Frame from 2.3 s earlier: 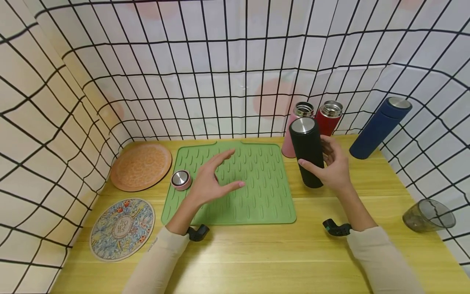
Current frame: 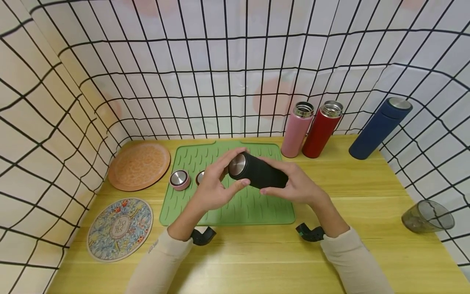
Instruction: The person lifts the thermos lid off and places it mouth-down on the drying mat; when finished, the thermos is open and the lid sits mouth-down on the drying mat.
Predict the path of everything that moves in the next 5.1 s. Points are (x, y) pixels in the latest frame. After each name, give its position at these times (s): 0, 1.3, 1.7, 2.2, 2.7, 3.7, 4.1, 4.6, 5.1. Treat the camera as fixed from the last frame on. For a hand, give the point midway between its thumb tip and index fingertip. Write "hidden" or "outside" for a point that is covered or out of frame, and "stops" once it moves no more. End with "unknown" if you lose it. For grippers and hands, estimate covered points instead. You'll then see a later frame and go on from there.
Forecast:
left hand: (251, 165) (242, 157) (248, 169) (244, 162) (246, 170) (244, 168) (244, 166) (244, 169) (245, 171)

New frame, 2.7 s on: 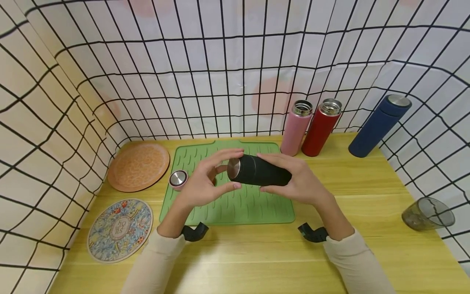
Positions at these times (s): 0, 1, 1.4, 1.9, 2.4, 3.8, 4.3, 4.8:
black thermos body: (274, 173) (273, 174) (274, 173) (274, 173) (275, 175) (275, 172) (272, 170) (280, 160)
black lid with steel top: (240, 169) (238, 169) (240, 167) (239, 168) (239, 171) (238, 165) (236, 161) (231, 159)
left hand: (245, 170) (243, 167) (242, 166) (243, 168) (244, 170) (243, 163) (240, 160) (235, 158)
right hand: (262, 174) (262, 174) (263, 174) (263, 175) (264, 176) (265, 172) (265, 171) (280, 162)

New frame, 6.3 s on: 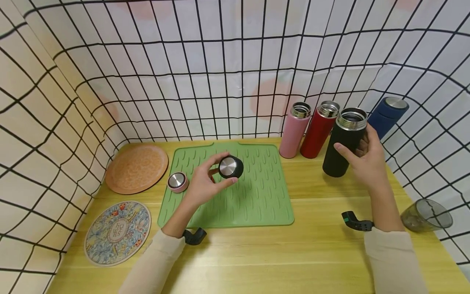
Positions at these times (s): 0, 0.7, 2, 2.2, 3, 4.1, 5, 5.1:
black thermos body: (344, 145) (351, 132) (344, 131) stops
black lid with steel top: (231, 167) (233, 174) (233, 181) stops
blue thermos body: (380, 126) (380, 126) (380, 126) (380, 126) (380, 126) (380, 126) (373, 135) (372, 134)
left hand: (237, 166) (240, 173) (239, 178) (239, 178) (240, 177) (247, 175) (255, 177) (256, 177)
right hand: (349, 133) (359, 121) (353, 121) (353, 122) (368, 123) (391, 128) (382, 123) (380, 122)

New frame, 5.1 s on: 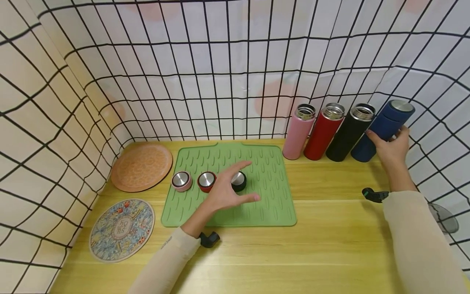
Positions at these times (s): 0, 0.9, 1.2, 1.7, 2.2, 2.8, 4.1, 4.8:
blue thermos body: (377, 135) (375, 156) (348, 161) (311, 168) (280, 176) (266, 179) (269, 183) (269, 173)
blue lid with steel top: (399, 110) (393, 127) (357, 133) (310, 141) (266, 155) (238, 165) (242, 167) (243, 160)
left hand: (260, 178) (265, 178) (265, 176) (260, 169) (255, 165) (247, 163) (249, 166) (247, 158)
right hand: (386, 125) (378, 144) (349, 150) (310, 158) (277, 171) (260, 177) (262, 180) (262, 173)

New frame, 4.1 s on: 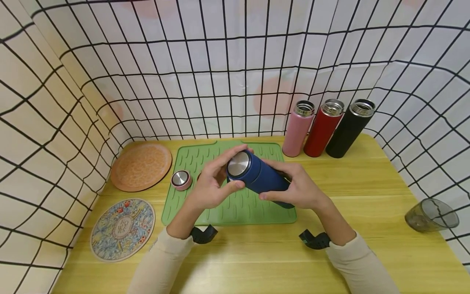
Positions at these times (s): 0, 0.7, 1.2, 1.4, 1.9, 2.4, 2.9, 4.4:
blue thermos body: (269, 181) (268, 171) (270, 169) (273, 174) (273, 180) (272, 171) stops
left hand: (248, 165) (246, 156) (245, 153) (247, 161) (248, 168) (246, 159) stops
right hand: (262, 179) (261, 171) (263, 169) (266, 174) (265, 179) (264, 171) stops

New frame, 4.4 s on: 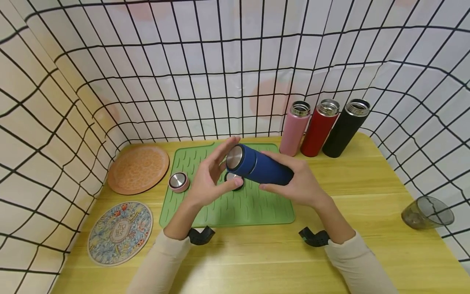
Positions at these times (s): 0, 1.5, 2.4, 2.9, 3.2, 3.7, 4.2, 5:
blue thermos body: (270, 170) (273, 180) (272, 168) (276, 158) (295, 151) (335, 145) (366, 139) (378, 131)
blue lid with steel top: (239, 159) (240, 173) (241, 160) (232, 153) (233, 155) (237, 158) (250, 166) (261, 176)
left hand: (241, 157) (242, 170) (243, 158) (234, 153) (237, 154) (242, 157) (255, 164) (267, 173)
right hand: (264, 170) (265, 179) (266, 169) (277, 160) (294, 151) (337, 139) (371, 133) (385, 122)

